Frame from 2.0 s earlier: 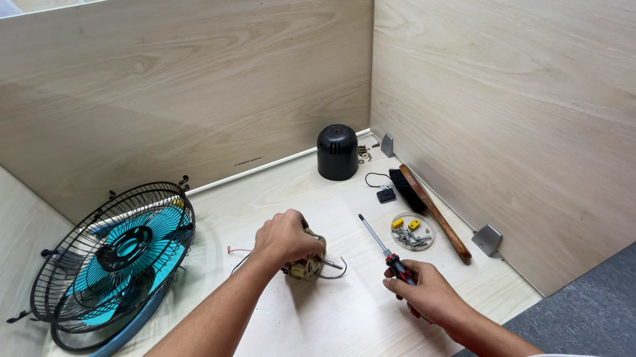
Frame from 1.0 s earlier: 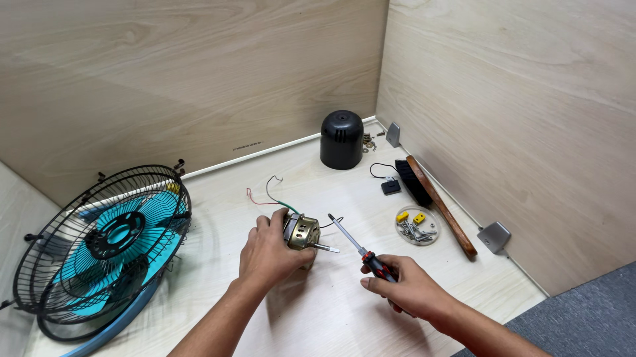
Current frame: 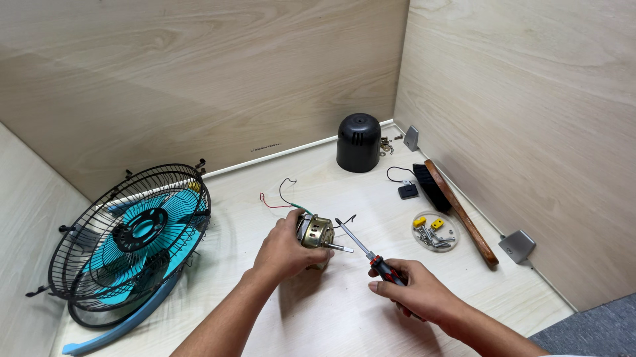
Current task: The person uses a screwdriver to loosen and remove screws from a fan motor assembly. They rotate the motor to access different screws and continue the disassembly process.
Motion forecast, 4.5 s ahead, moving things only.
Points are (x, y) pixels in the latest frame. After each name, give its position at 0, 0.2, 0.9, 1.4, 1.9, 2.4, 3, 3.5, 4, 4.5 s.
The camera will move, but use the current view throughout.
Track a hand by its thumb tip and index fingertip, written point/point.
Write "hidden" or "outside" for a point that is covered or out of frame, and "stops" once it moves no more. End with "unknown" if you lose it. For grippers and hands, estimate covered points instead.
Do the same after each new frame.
red and black screwdriver: (376, 261) (372, 260) (387, 243) (370, 262) (374, 257) (373, 252) (371, 247) stops
left hand: (333, 260)/(300, 215) (338, 258)/(300, 216) (330, 247)/(300, 213) (330, 248)/(296, 210) (328, 248)/(301, 213) (325, 252)/(307, 211) (324, 253)/(304, 210) (319, 259)/(313, 214) (318, 256)/(308, 215) (316, 261)/(309, 220)
right hand: (370, 286)/(377, 283) (365, 285)/(372, 282) (385, 264)/(393, 247) (376, 286)/(380, 272) (384, 280)/(386, 264) (380, 272)/(382, 257) (383, 269)/(383, 254) (384, 259)/(380, 268) (378, 259)/(378, 251) (382, 259)/(385, 249)

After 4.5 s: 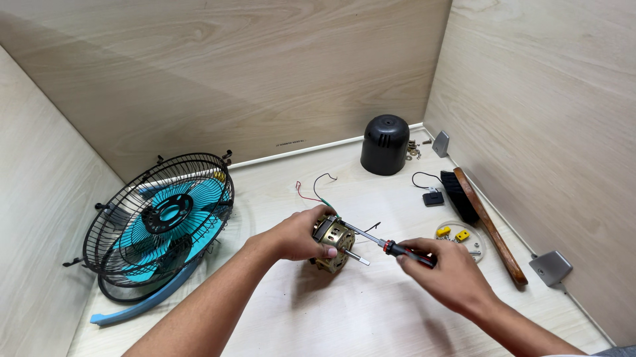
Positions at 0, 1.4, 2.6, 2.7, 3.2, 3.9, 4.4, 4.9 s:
left hand: (335, 257)/(332, 216) (339, 258)/(331, 214) (339, 258)/(332, 213) (339, 258)/(334, 214) (340, 258)/(338, 213) (340, 259)/(335, 214) (340, 251)/(326, 198) (337, 258)/(332, 213)
right hand: (404, 262)/(408, 252) (407, 266)/(414, 257) (409, 273)/(416, 258) (405, 272)/(415, 251) (415, 278)/(421, 257) (407, 272)/(417, 257) (414, 264)/(414, 248) (414, 269)/(418, 257)

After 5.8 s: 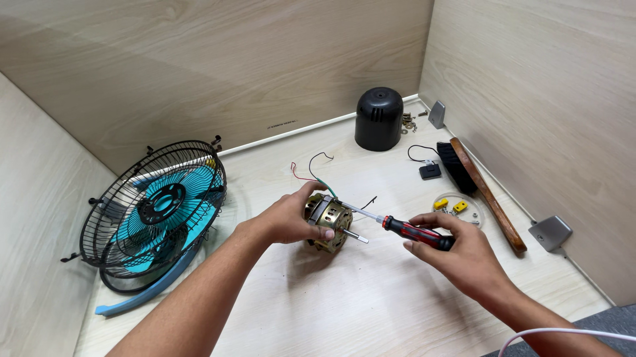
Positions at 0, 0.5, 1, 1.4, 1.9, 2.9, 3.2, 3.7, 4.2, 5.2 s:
right hand: (408, 247)/(413, 227) (409, 249)/(411, 221) (409, 238)/(414, 225) (411, 235)/(419, 221) (403, 241)/(408, 221) (410, 234)/(413, 224) (407, 237)/(408, 210) (406, 238)/(410, 223) (411, 234)/(414, 223) (406, 240)/(412, 228)

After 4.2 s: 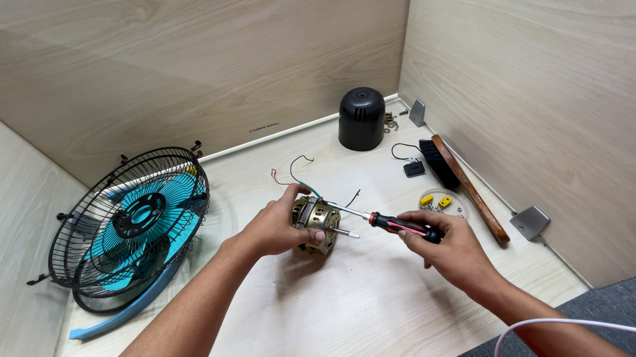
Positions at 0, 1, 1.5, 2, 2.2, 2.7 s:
right hand: (400, 236)/(402, 224) (395, 242)/(401, 229) (397, 247)/(398, 226) (395, 246)/(400, 228) (396, 240)/(405, 223) (396, 249)/(397, 228)

